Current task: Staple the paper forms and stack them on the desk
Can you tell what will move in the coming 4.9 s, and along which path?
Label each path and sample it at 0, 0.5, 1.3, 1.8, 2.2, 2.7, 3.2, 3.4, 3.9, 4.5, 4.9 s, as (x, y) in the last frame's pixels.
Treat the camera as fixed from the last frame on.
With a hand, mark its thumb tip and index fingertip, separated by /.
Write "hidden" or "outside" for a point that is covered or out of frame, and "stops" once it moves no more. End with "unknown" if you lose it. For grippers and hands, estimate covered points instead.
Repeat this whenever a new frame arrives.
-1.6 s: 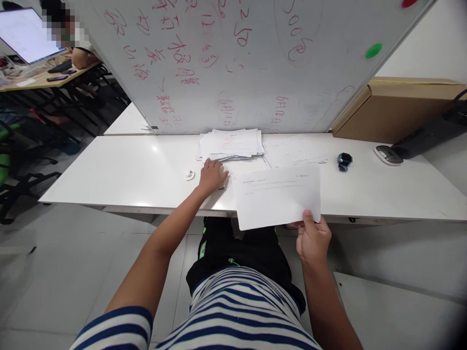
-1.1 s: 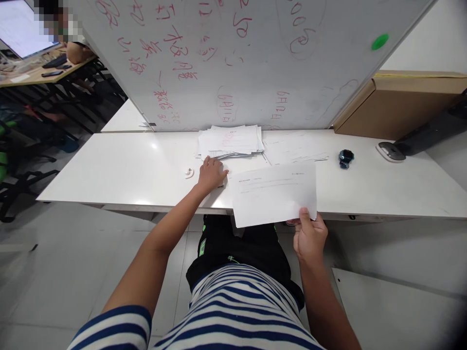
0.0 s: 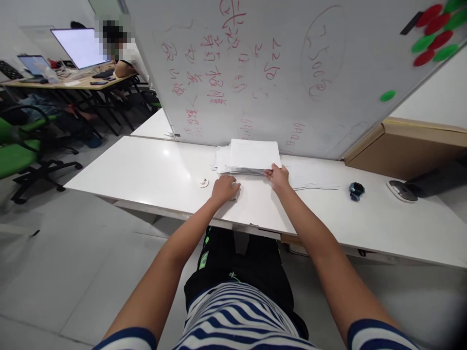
white paper form: (308, 174) (308, 174) (305, 174) (306, 173) (305, 181) (279, 217) (297, 218) (293, 233) (297, 250) stops
left hand: (239, 184)/(236, 183) (239, 184)/(236, 184) (239, 183)/(236, 184) (238, 182)/(235, 183) (238, 181)/(235, 184) (244, 186)/(242, 189) (269, 231)/(272, 226) (263, 236)/(269, 235) (261, 230)/(266, 229) (267, 243)/(271, 234) (269, 254)/(277, 239)
right hand: (272, 164)/(274, 166) (293, 177)/(293, 171) (297, 180)/(298, 178) (297, 179)/(296, 177) (296, 184)/(290, 183) (264, 227)/(267, 215) (308, 258)/(309, 246) (322, 256)/(301, 247) (313, 251)/(299, 245) (296, 257)/(291, 254) (295, 257)/(293, 262)

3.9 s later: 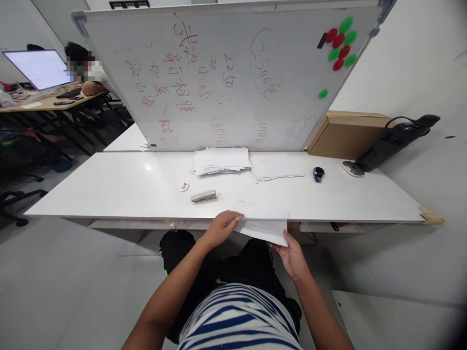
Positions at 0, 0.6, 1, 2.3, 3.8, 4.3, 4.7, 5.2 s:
white paper form: (263, 225) (264, 226) (266, 228) (252, 218) (241, 221) stops
beige stapler: (204, 196) (204, 196) (204, 196) (204, 196) (212, 202) (212, 201) stops
left hand: (238, 219)/(244, 218) (245, 229)/(248, 221) (249, 241)/(255, 225) (231, 212)/(232, 203) (216, 194)/(219, 199) stops
right hand: (286, 230)/(275, 228) (273, 238)/(271, 238) (272, 238)/(273, 245) (274, 233)/(271, 230) (262, 230)/(260, 229) stops

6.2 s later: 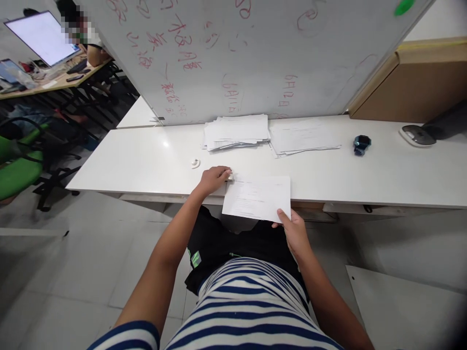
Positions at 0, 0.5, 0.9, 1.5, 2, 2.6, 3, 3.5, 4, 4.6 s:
white paper form: (258, 197) (263, 201) (286, 188) (292, 181) (284, 178) (260, 171) (270, 22) (232, 129) (239, 128) (239, 128)
white paper form: (304, 135) (304, 135) (304, 135) (304, 135) (304, 135) (304, 135) (304, 135) (304, 135) (304, 135) (294, 138)
left hand: (230, 171)/(233, 172) (230, 171)/(232, 172) (229, 171)/(232, 172) (229, 171)/(232, 173) (229, 171)/(232, 175) (234, 174)/(231, 166) (236, 177)/(231, 166) (236, 179)/(230, 168) (235, 175)/(229, 169) (234, 174)/(228, 168)
right hand: (279, 209)/(276, 209) (285, 211)/(282, 209) (316, 205)/(312, 200) (314, 198)/(310, 198) (308, 196)/(305, 194) (297, 182)/(296, 179) (308, 63)/(312, 55) (255, 125)/(259, 125) (288, 141)/(305, 133) (294, 142)/(303, 139)

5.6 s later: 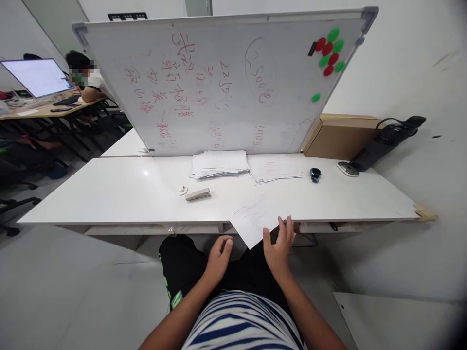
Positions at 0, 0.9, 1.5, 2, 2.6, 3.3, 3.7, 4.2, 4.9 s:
white paper form: (257, 220) (254, 221) (235, 183) (236, 191) stops
left hand: (229, 238)/(232, 239) (229, 229)/(233, 226) (227, 192)/(229, 188) (227, 193)/(229, 195) (225, 197)/(227, 199) (223, 197)/(225, 197) stops
right hand: (265, 230)/(275, 217) (271, 231)/(270, 222) (252, 192)/(250, 189) (252, 195)/(250, 194) (250, 199)/(249, 199) stops

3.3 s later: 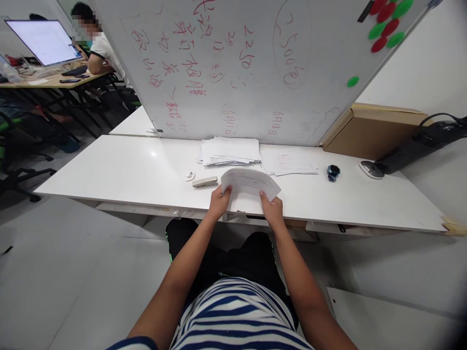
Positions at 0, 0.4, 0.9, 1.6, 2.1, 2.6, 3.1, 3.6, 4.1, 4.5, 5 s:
white paper form: (249, 182) (248, 181) (248, 181) (248, 182) (248, 183) (254, 211) (246, 213) stops
beige stapler: (205, 182) (205, 182) (205, 182) (205, 182) (205, 182) (210, 182) (215, 189) (216, 188) stops
left hand: (231, 186)/(233, 187) (230, 186)/(233, 187) (230, 186)/(232, 185) (229, 186)/(232, 185) (230, 188)/(225, 180) (214, 182)/(213, 178) (216, 183)/(217, 190) (221, 173)/(221, 177) (224, 174)/(221, 175) stops
right hand: (262, 192)/(261, 189) (261, 192)/(260, 189) (261, 192)/(260, 188) (261, 191)/(260, 188) (262, 195)/(262, 192) (271, 214)/(270, 211) (263, 217)/(262, 215) stops

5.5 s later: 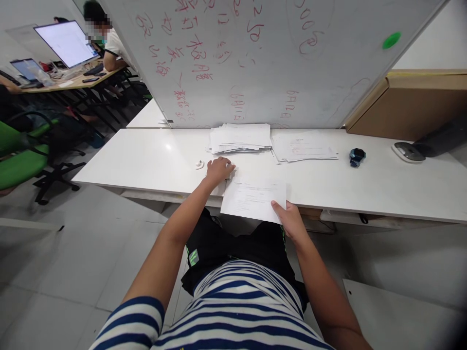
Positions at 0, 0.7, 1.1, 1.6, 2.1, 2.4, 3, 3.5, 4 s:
white paper form: (255, 198) (252, 193) (254, 195) (251, 200) (268, 193) (276, 188) (278, 191) (276, 192) (272, 193)
left hand: (234, 165)/(231, 165) (232, 165)/(232, 167) (235, 167)/(235, 164) (232, 165)/(236, 165) (229, 165)/(229, 161) (226, 179)/(224, 173) (228, 181)/(222, 176) stops
right hand: (272, 200)/(270, 198) (272, 195)/(269, 193) (272, 197)/(271, 196) (271, 200)/(269, 198) (289, 200)/(290, 194) (299, 196)/(299, 192) (299, 198)/(299, 194) (298, 199)/(298, 194) (292, 199)/(293, 194)

